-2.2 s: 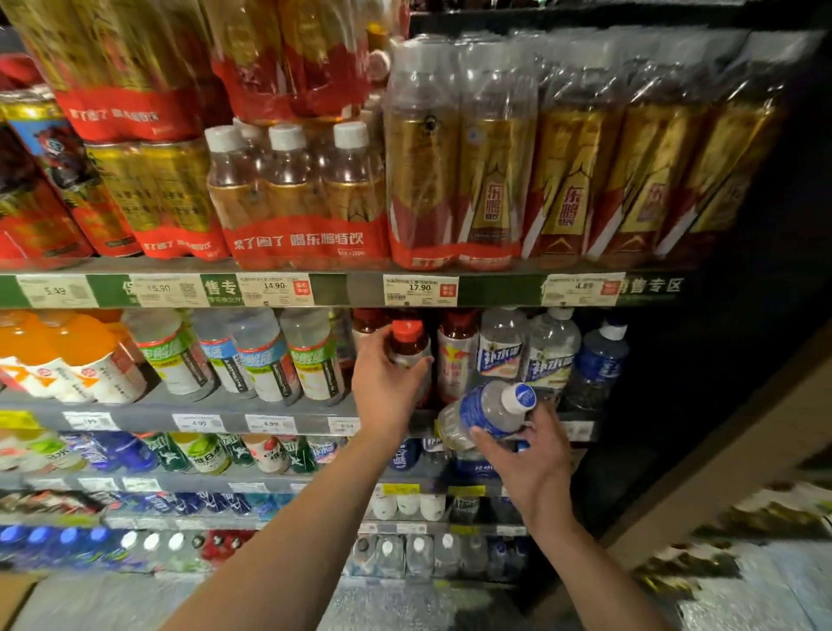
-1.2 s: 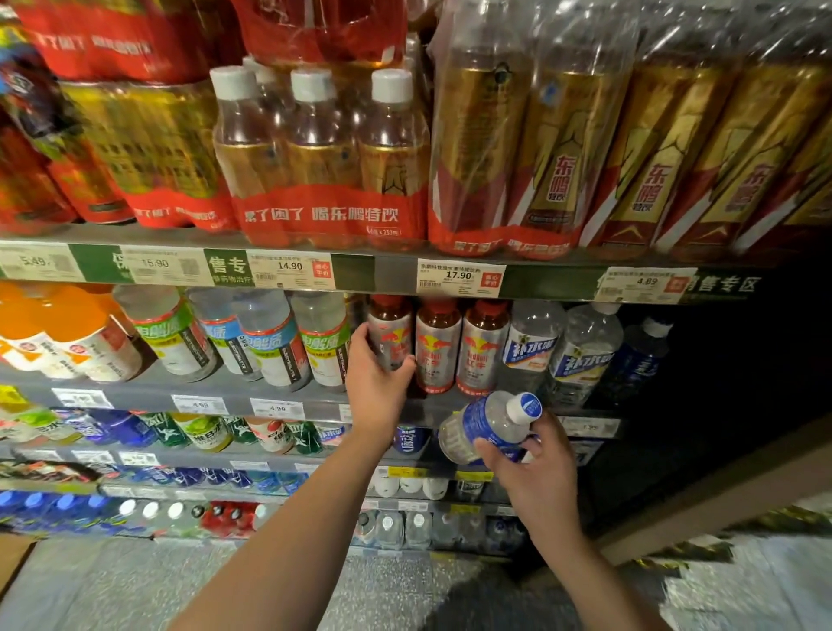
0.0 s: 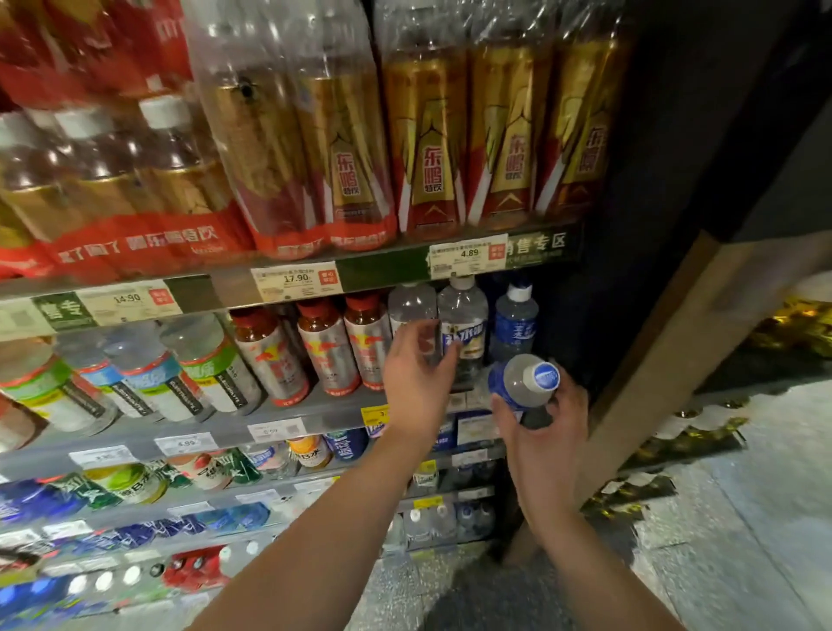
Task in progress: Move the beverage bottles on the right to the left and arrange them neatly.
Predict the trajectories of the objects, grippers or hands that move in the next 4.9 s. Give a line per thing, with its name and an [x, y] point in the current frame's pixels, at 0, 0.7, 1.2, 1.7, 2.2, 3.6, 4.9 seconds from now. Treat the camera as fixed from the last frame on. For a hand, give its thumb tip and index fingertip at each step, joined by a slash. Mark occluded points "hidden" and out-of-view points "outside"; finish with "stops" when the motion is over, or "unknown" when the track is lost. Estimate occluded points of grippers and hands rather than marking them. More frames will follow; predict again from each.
cloudy bottle with blue label and white cap: [521, 383] [507, 342] [508, 350] [566, 384] [573, 382] [523, 327] [409, 356]
cloudy bottle with blue label and white cap: [514, 324] [514, 324] [514, 324] [518, 316] [521, 313] [475, 330] [447, 338]
clear bottle with blue and peach label: [413, 319] [404, 319] [394, 319] [392, 333] stops
left hand: [459, 343]/[437, 327] [433, 334]/[418, 336] [438, 335]/[422, 343] [528, 332]/[501, 296] [527, 339]/[503, 289] [476, 373]/[465, 337] [115, 411]/[90, 399]
right hand: [494, 400]/[541, 365] [478, 361]/[521, 326] [484, 367]/[528, 332] [524, 403]/[575, 373] [532, 403]/[584, 373] [509, 354]/[548, 322] [193, 400]/[209, 378]

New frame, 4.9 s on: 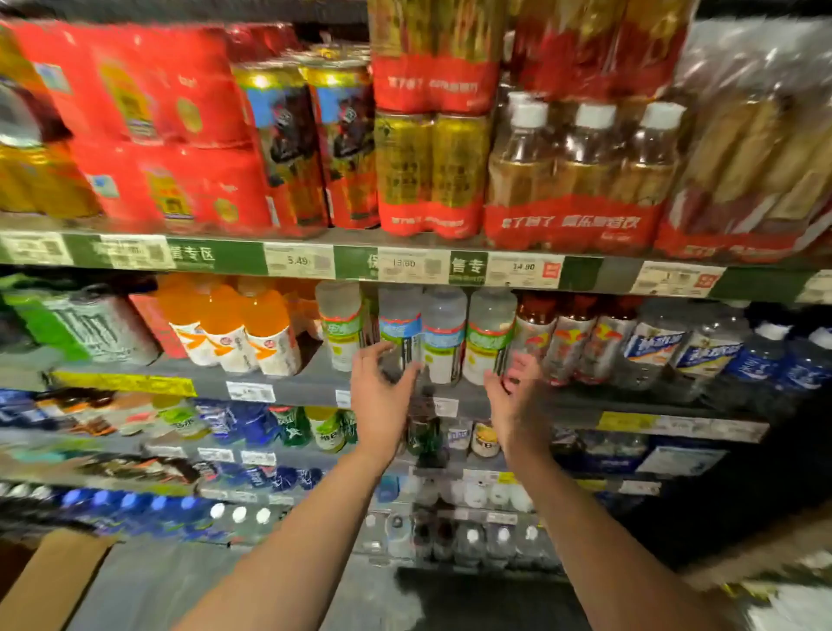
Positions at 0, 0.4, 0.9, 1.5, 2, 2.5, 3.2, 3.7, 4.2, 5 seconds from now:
electrolyte bottle with blue and white label: [400, 330] [400, 330] [400, 330] [398, 327] [393, 335] [330, 369] [260, 375] [273, 382] [398, 373] [477, 332]
electrolyte bottle with green and white label: [487, 337] [487, 335] [487, 333] [487, 333] [482, 336] [501, 365] [372, 334] [361, 333] [365, 329] [380, 328]
left hand: [417, 361]/[393, 346] [369, 335]/[321, 321] [384, 336]/[356, 326] [421, 348]/[385, 318] [419, 359]/[378, 331] [365, 388]/[328, 363] [286, 407]/[270, 366] [301, 412]/[282, 376] [402, 426]/[390, 376] [389, 350]/[319, 320]
right hand: [486, 367]/[500, 350] [454, 359]/[478, 346] [461, 344]/[516, 329] [460, 350]/[518, 343] [451, 357]/[503, 349] [454, 381]/[473, 372] [356, 367]/[377, 339] [355, 375]/[387, 343] [365, 424]/[396, 378] [447, 364]/[477, 337]

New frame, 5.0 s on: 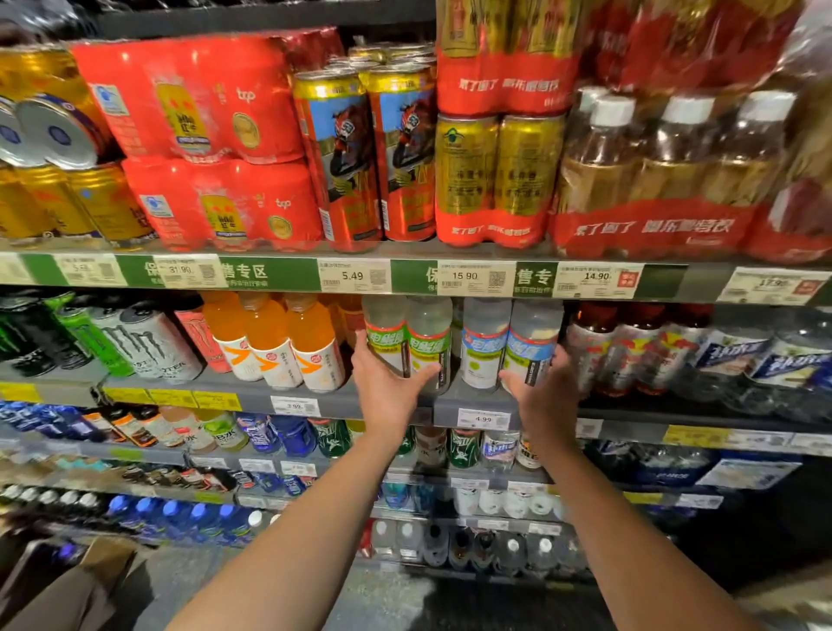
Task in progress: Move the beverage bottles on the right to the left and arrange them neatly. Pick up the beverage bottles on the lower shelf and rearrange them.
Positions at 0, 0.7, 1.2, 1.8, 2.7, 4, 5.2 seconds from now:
clear bottle with blue and pink label: hidden hidden [502, 445] [502, 445] [502, 445] [509, 478] [589, 452]
blue Mizone bottle with blue cap: hidden hidden [571, 450] [571, 450] [573, 441] [624, 516] [619, 528]
left hand: [439, 364]/[364, 333] [444, 395]/[377, 369] [464, 530]/[397, 476] [570, 591]/[504, 534] [554, 471]/[527, 452] [536, 500]/[508, 482] [535, 491]/[509, 477]
right hand: [499, 376]/[530, 347] [523, 406]/[540, 384] [537, 541]/[564, 515] [594, 584]/[614, 566] [559, 456]/[590, 435] [576, 516]/[594, 506] [581, 549]/[594, 531]

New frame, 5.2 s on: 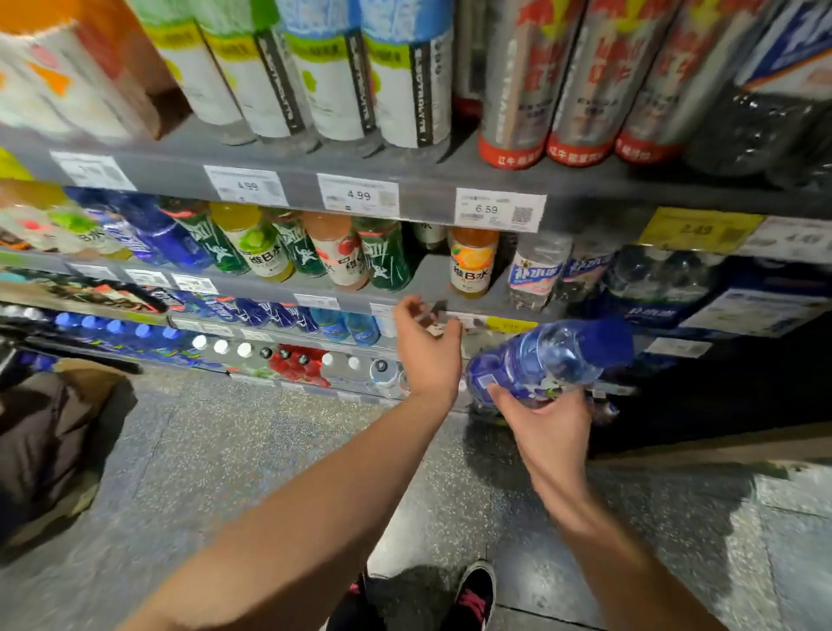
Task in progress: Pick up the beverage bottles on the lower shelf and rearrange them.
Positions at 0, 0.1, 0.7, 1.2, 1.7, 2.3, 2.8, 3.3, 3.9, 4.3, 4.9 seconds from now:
blue Mizone bottle with blue cap: [546, 362] [497, 346] [185, 303] [140, 299] [163, 312] [145, 319] [105, 278] [75, 215] [80, 220] stops
yellow drink bottle with lime label: [85, 228] [85, 228] [85, 228] [85, 228] [83, 213] [110, 215] [81, 227] [12, 253] [25, 250] [101, 266] [355, 331]
left hand: [455, 317]/[424, 299] [408, 328]/[381, 314] [134, 302]/[114, 294] [81, 262]/[64, 260] [98, 230]/[60, 209] [124, 233]/[95, 213] [96, 246]/[62, 214] [20, 268]/[20, 252] [35, 284]/[30, 260] [69, 297]/[113, 268] [307, 316]/[301, 293]
right hand: [490, 383]/[519, 366] [442, 379]/[471, 358] [145, 343]/[186, 312] [111, 335]/[142, 301] [128, 344]/[164, 319] [99, 343]/[152, 328] [74, 303]/[97, 289] [53, 236]/[93, 214] outside/[53, 241] [42, 290]/[104, 266] [305, 339]/[356, 326]

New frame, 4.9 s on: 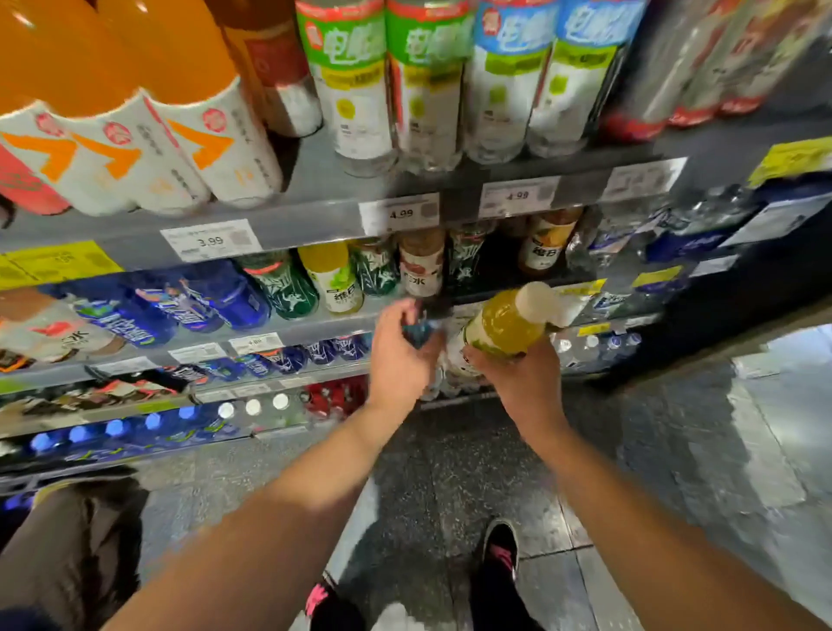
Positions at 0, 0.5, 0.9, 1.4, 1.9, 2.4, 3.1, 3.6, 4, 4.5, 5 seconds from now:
yellow drink bottle with lime label: [504, 328] [563, 326] [545, 328] [538, 357] [491, 335] [369, 272] [362, 270] stops
green sports drink bottle with white cap: [376, 265] [376, 265] [381, 263] [374, 253] [361, 276] [253, 332] [267, 327] [350, 318] [367, 315] [358, 316] [331, 328]
green sports drink bottle with white cap: [467, 254] [467, 254] [467, 254] [467, 254] [467, 254] [467, 254] [467, 254] [466, 249] [485, 245] [496, 247] [496, 247]
peach drink bottle with white label: [421, 263] [421, 263] [421, 263] [421, 263] [421, 263] [421, 263] [421, 263] [421, 263] [421, 263] [418, 259] [448, 251]
left hand: [438, 331]/[419, 311] [442, 268]/[403, 263] [406, 276]/[356, 277] [394, 250]/[352, 259] [398, 286]/[347, 275] [302, 345]/[268, 331] [313, 341]/[270, 327] [387, 338]/[346, 319] [411, 329]/[367, 317] [402, 328]/[361, 321] [378, 340]/[334, 329]
right hand: [463, 350]/[493, 325] [528, 351]/[545, 322] [518, 356]/[531, 323] [516, 383]/[529, 350] [464, 366]/[477, 344] [344, 296]/[377, 264] [365, 284]/[385, 275] [444, 263]/[481, 233] [466, 257]/[498, 224] [414, 278]/[447, 257] [423, 270]/[459, 254]

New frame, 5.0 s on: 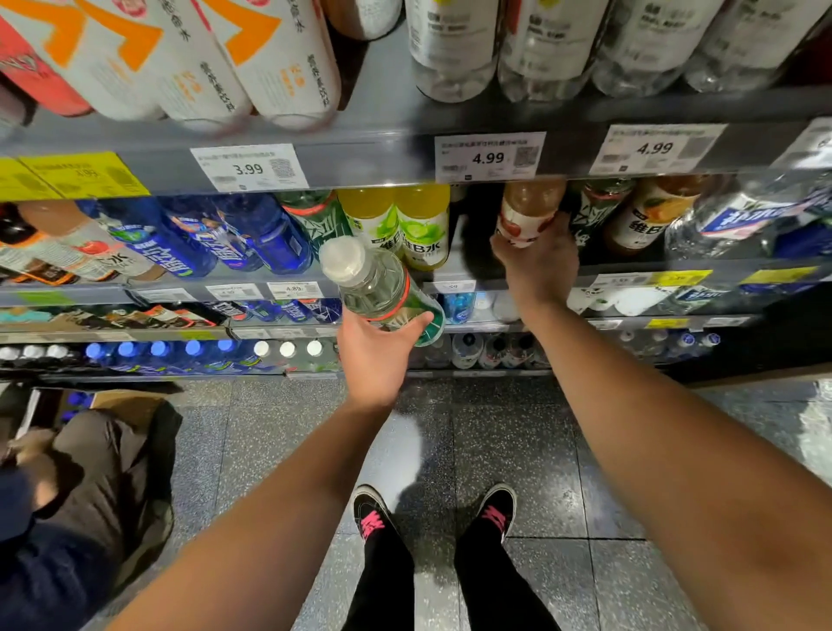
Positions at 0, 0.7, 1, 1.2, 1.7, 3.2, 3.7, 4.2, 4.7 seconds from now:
yellow drink bottle with lime label: [422, 224] [427, 218] [463, 216] [478, 215] [490, 219] stops
green sports drink bottle with white cap: [381, 290] [326, 295] [320, 290] [327, 289] [311, 287] [367, 223] stops
peach drink bottle with white label: [526, 215] [543, 220] stops
yellow drink bottle with lime label: [370, 217] [370, 217] [370, 217] [370, 217] [370, 217] [434, 221] stops
left hand: [432, 311]/[383, 290] [375, 318]/[331, 293] [371, 314]/[331, 293] [378, 313]/[338, 293] [361, 311]/[321, 293] [392, 231]/[358, 216] [437, 245]/[398, 239] [470, 241]/[419, 231] [466, 236]/[441, 224]
right hand: [494, 234]/[540, 220] [396, 243]/[456, 219] [432, 238]/[479, 223] [445, 237]/[498, 221] [394, 254]/[430, 240] [414, 243]/[453, 218] [517, 249]/[543, 240] [570, 225]/[636, 194] [576, 221]/[634, 196]

